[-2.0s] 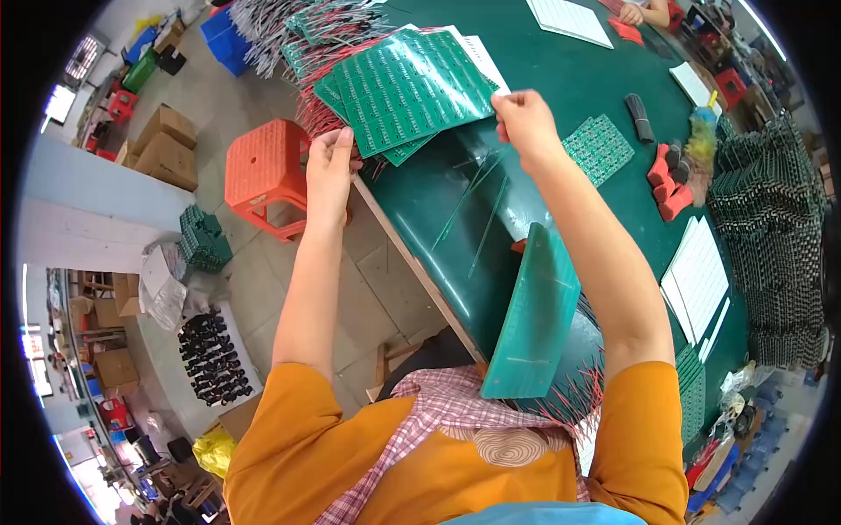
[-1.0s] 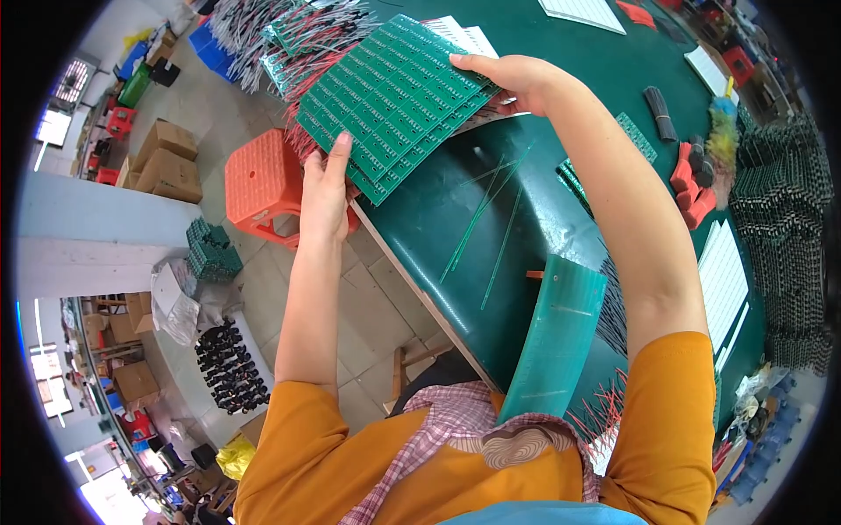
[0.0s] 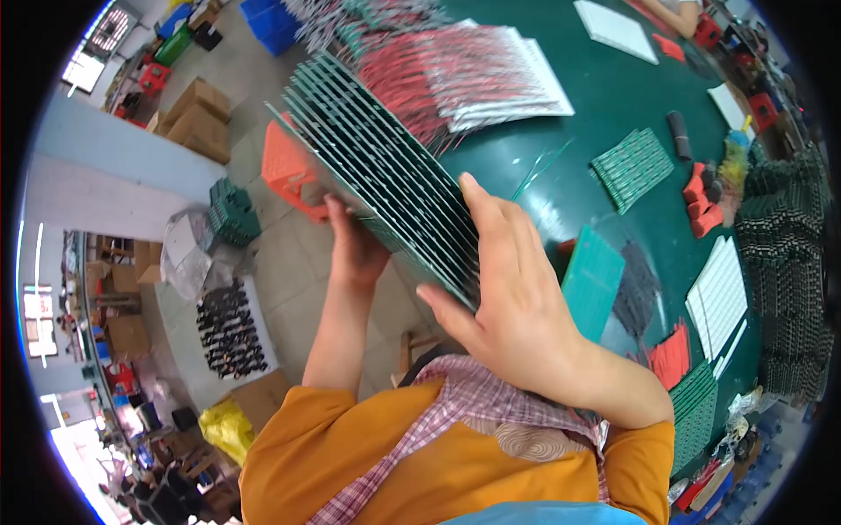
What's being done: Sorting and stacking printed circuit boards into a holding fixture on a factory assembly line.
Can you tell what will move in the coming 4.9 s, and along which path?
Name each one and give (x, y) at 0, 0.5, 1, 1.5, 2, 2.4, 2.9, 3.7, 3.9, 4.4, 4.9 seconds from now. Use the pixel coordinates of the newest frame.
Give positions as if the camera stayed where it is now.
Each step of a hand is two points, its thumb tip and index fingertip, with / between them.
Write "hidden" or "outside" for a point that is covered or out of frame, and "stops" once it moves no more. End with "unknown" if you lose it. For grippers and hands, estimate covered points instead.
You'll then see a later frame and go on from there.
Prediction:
stack of green circuit boards: (381, 177) (400, 305) (417, 293) (414, 283) (415, 295) (418, 282) (422, 271) (406, 47) (417, 31) (392, 31) (458, 51)
left hand: (324, 192)/(380, 165) (416, 297)/(436, 269) (418, 301)/(449, 271) (417, 282)/(449, 264) unknown
right hand: (426, 293)/(474, 179) (454, 370)/(456, 342) (469, 372)/(478, 339) (461, 370)/(474, 326) (457, 373)/(476, 323) (447, 381)/(477, 323) (438, 388)/(483, 316) (621, 329)/(626, 276) (613, 370)/(616, 344) (646, 427)/(650, 414) (710, 430)/(713, 420)

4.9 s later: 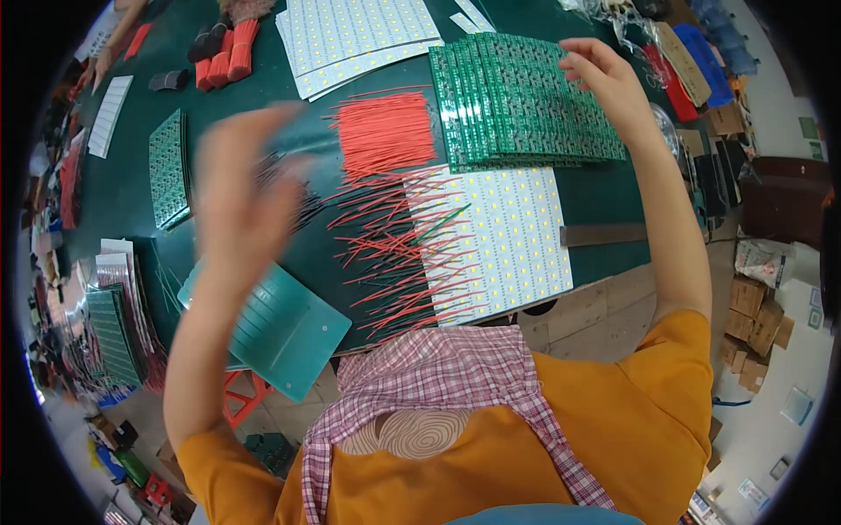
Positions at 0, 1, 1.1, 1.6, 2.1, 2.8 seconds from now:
fanned stack of green circuit boards: (519, 102) (519, 102) (519, 102) (498, 91) (500, 93) (500, 98)
left hand: (299, 166)/(290, 113) (518, 187)/(542, 159) (522, 184)/(544, 156) (526, 188)/(546, 159) (529, 187)/(547, 158) (534, 186)/(548, 158)
right hand: (573, 60)/(562, 49) (530, 52)/(528, 43) (536, 42)/(528, 33) (514, 51)/(517, 38) (494, 40)/(494, 28) (482, 41)/(495, 41)

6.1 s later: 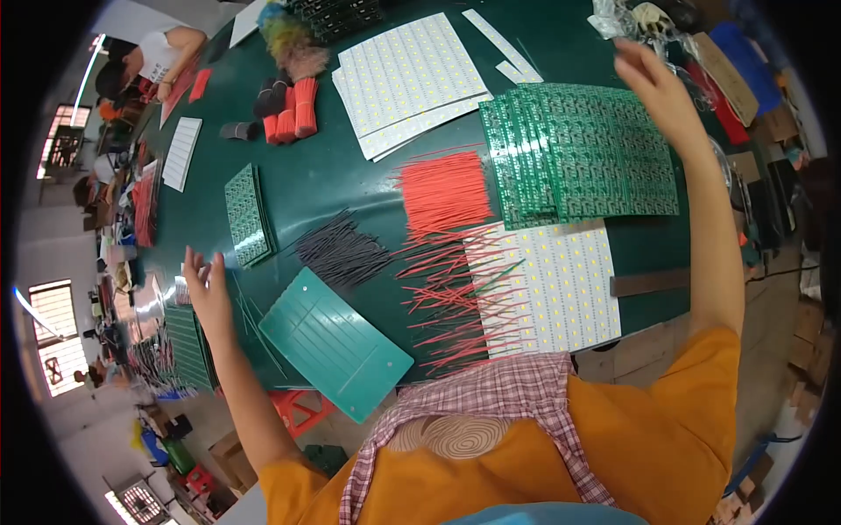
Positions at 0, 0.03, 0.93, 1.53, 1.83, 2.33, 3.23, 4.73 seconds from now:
green circuit board panel with center divider: (611, 151) (611, 151) (481, 207) (337, 306) (317, 319) (329, 307) (358, 290) (340, 283)
left hand: (216, 252)/(190, 245) (221, 263)/(195, 251) (366, 376)/(352, 339) (292, 369)/(292, 355) (306, 360)/(310, 344) (310, 355)/(320, 342) (310, 355)/(318, 341) (311, 359)/(306, 343)
right hand: (606, 68)/(607, 47) (618, 88)/(623, 64) (582, 195)/(594, 153) (351, 280)/(356, 248) (330, 293)/(335, 259) (394, 368)/(382, 343) (369, 334)/(365, 313) (357, 347)/(362, 340)

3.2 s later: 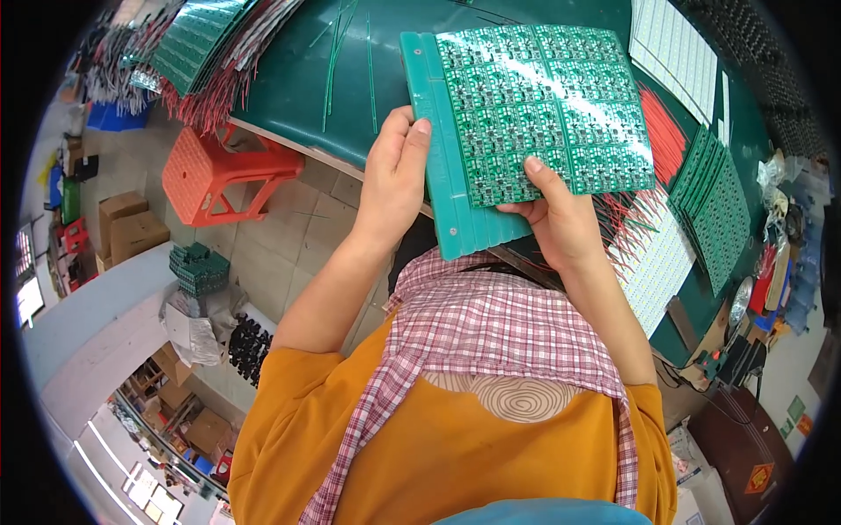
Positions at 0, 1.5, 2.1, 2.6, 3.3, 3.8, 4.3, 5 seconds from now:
green circuit board panel with center divider: (549, 115) (569, 95) (552, 97) (556, 80) (558, 61) (584, 72) (507, 168) (552, 82)
teal slotted holding fixture: (460, 147) (465, 142) (463, 144) (462, 141) (460, 183) stops
thin green edge strip: hidden hidden hidden hidden (402, 86) outside hidden hidden
left hand: (426, 121)/(437, 116) (419, 126)/(412, 107) (431, 129)/(425, 108) (429, 123)/(424, 106) (397, 81)/(401, 89) (308, 21)/(277, 19) (432, 52)/(450, 36) (445, 116)/(438, 93)
right hand: (530, 160)/(523, 139) (523, 161)/(519, 159) (515, 163)/(510, 143) (508, 146)/(503, 152) (517, 176)/(506, 165) (570, 154)/(563, 126) (592, 204)/(556, 163) (574, 173)/(561, 125)

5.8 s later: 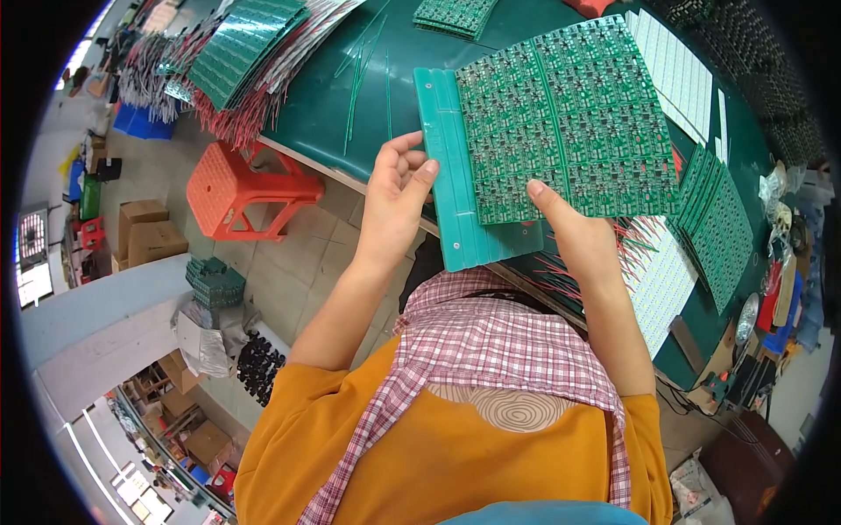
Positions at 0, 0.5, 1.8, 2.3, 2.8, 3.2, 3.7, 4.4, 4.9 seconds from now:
green circuit board panel with center divider: (562, 125) (564, 116) (552, 132) (568, 121) (663, 181) (741, 246) (729, 233) stops
thin green edge strip: hidden hidden hidden (455, 135) (537, 169) (619, 112) (391, 114) hidden hidden
left hand: (433, 161)/(423, 137) (440, 161)/(433, 138) (437, 157)/(434, 138) (452, 132)/(462, 132) (542, 137)/(545, 146) (624, 105)/(623, 121) (383, 103)/(400, 107) (379, 96)/(354, 55) (257, 77)/(249, 65)
right hand: (537, 187)/(538, 176) (530, 180)/(529, 178) (528, 177)/(517, 190) (554, 203)/(535, 211) (639, 241)/(619, 234) (721, 254)/(711, 261) (702, 260)/(685, 250) (461, 32)/outside (486, 35)/(476, 2)

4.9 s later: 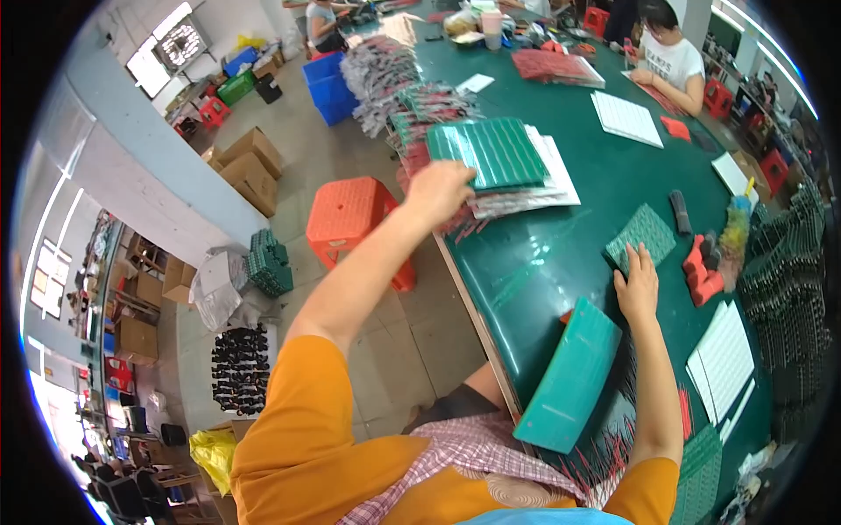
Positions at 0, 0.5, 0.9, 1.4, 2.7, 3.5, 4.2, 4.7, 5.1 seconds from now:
green circuit board panel: (484, 150) (477, 125) (564, 184) (628, 254) (625, 369) (603, 356) (626, 386) (626, 361) (622, 369)
left hand: (468, 187)/(469, 171) (364, 136)/(382, 129) (415, 171)/(435, 163) (491, 229)/(512, 223) (530, 354)/(532, 341) (559, 389)/(569, 358) (516, 357)/(522, 342) (545, 360)/(546, 345) (552, 363)/(557, 349)
right hand: (621, 274)/(631, 245) (616, 294)/(631, 261) (652, 330)/(654, 296) (656, 357)/(645, 319) (672, 374)/(662, 367) (644, 408)/(639, 380) (655, 411)/(654, 399) (666, 385)/(656, 377) (610, 426)/(628, 399)

